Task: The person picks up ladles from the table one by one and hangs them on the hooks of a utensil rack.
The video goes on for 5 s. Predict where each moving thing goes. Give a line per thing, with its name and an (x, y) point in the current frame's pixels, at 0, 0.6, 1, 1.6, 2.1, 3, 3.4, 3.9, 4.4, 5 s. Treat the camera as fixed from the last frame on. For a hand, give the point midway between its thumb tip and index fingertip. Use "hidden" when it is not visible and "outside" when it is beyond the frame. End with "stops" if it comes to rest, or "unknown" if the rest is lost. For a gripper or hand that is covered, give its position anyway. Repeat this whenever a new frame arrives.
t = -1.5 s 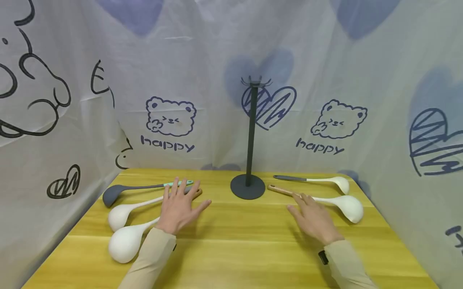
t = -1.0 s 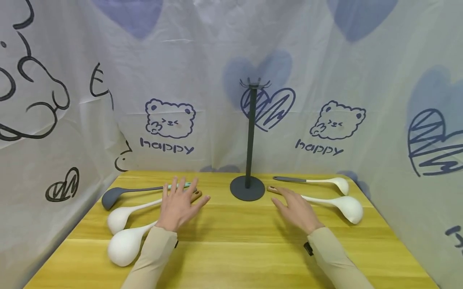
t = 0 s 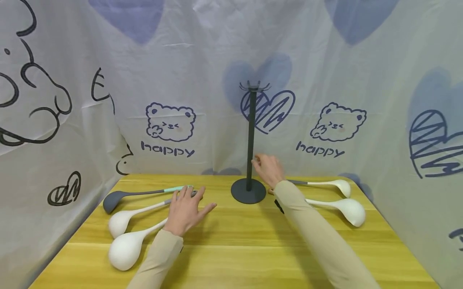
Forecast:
dark gray utensil rack: (250, 148) (251, 147) (250, 148) (251, 149) (251, 152) (251, 159) (252, 163) stops
left hand: (210, 193) (208, 192) (207, 191) (206, 192) (209, 196) (208, 202) (206, 200) (203, 199) (183, 212) (169, 219)
right hand: (251, 157) (249, 147) (247, 148) (247, 147) (247, 151) (246, 163) (247, 170) (246, 173) stops

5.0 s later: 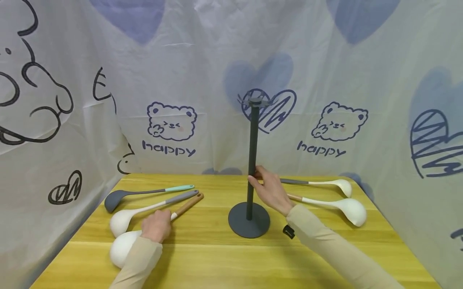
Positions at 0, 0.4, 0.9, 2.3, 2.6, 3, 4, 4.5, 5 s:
white ladle with wooden handle: (155, 228) (155, 228) (157, 224) (174, 199) (178, 195) (187, 187) (205, 168) (208, 163) (210, 152)
left hand: (171, 218) (167, 218) (168, 217) (183, 189) (187, 183) (192, 179) (208, 158) (211, 148) (211, 137)
right hand: (246, 174) (248, 171) (260, 169) (265, 166) (265, 166) (266, 164) (268, 134) (273, 110) (265, 101)

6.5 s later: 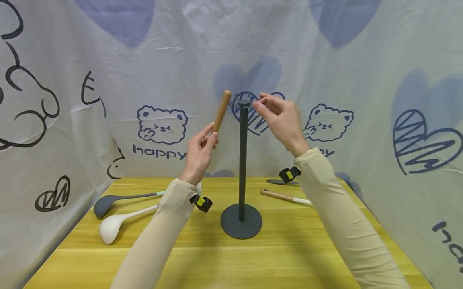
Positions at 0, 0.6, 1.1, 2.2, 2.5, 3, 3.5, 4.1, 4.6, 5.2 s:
white ladle with wooden handle: (211, 142) (213, 144) (216, 146) (224, 148) stops
left hand: (215, 128) (218, 130) (220, 133) (228, 142) (228, 145) (220, 149) (209, 160) (205, 174) (197, 180) (192, 190)
right hand: (252, 110) (252, 110) (251, 110) (251, 109) (252, 105) (256, 105) (255, 128) (256, 152) (262, 168) (272, 180)

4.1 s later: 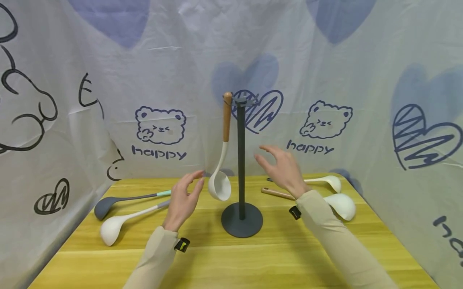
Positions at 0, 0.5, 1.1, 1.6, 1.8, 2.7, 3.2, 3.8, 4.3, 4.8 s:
white ladle with gray handle: (143, 212) (143, 212) (143, 212) (143, 212) (141, 213) (141, 214) (142, 215) (145, 207) (153, 198) (162, 186)
left hand: (204, 174) (197, 180) (191, 190) (172, 198) (167, 202) (156, 209) (159, 206) (161, 198) (168, 188) (173, 176)
right hand: (255, 151) (262, 167) (272, 178) (278, 184) (277, 187) (276, 191) (275, 191) (273, 191) (268, 191) (266, 188)

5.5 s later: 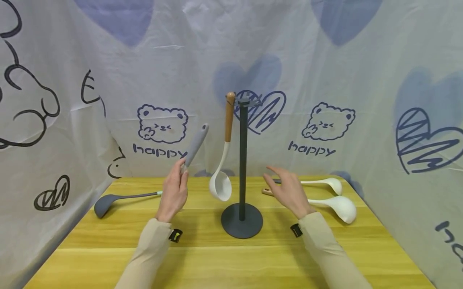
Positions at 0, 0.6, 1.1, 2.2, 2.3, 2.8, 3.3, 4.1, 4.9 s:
white ladle with gray handle: (180, 173) (189, 161) (199, 150) (207, 149) (207, 149) (210, 151) (212, 152) (217, 154) (217, 154)
left hand: (189, 164) (198, 152) (204, 142) (211, 142) (211, 142) (212, 143) (217, 149) (221, 151) (215, 151)
right hand: (261, 170) (256, 135) (260, 104) (251, 105) unknown

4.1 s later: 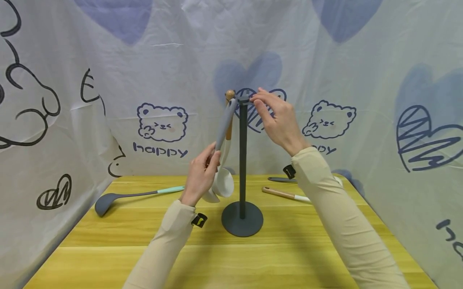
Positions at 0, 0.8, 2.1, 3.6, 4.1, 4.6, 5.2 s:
dark ladle with mint handle: (135, 194) (135, 194) (135, 194) (136, 194) (136, 194) (136, 198) (144, 188)
left hand: (220, 150) (214, 150) (183, 161) (158, 187) (156, 193) (155, 194) (160, 179)
right hand: (250, 104) (252, 104) (261, 128) (267, 163) (270, 166) stops

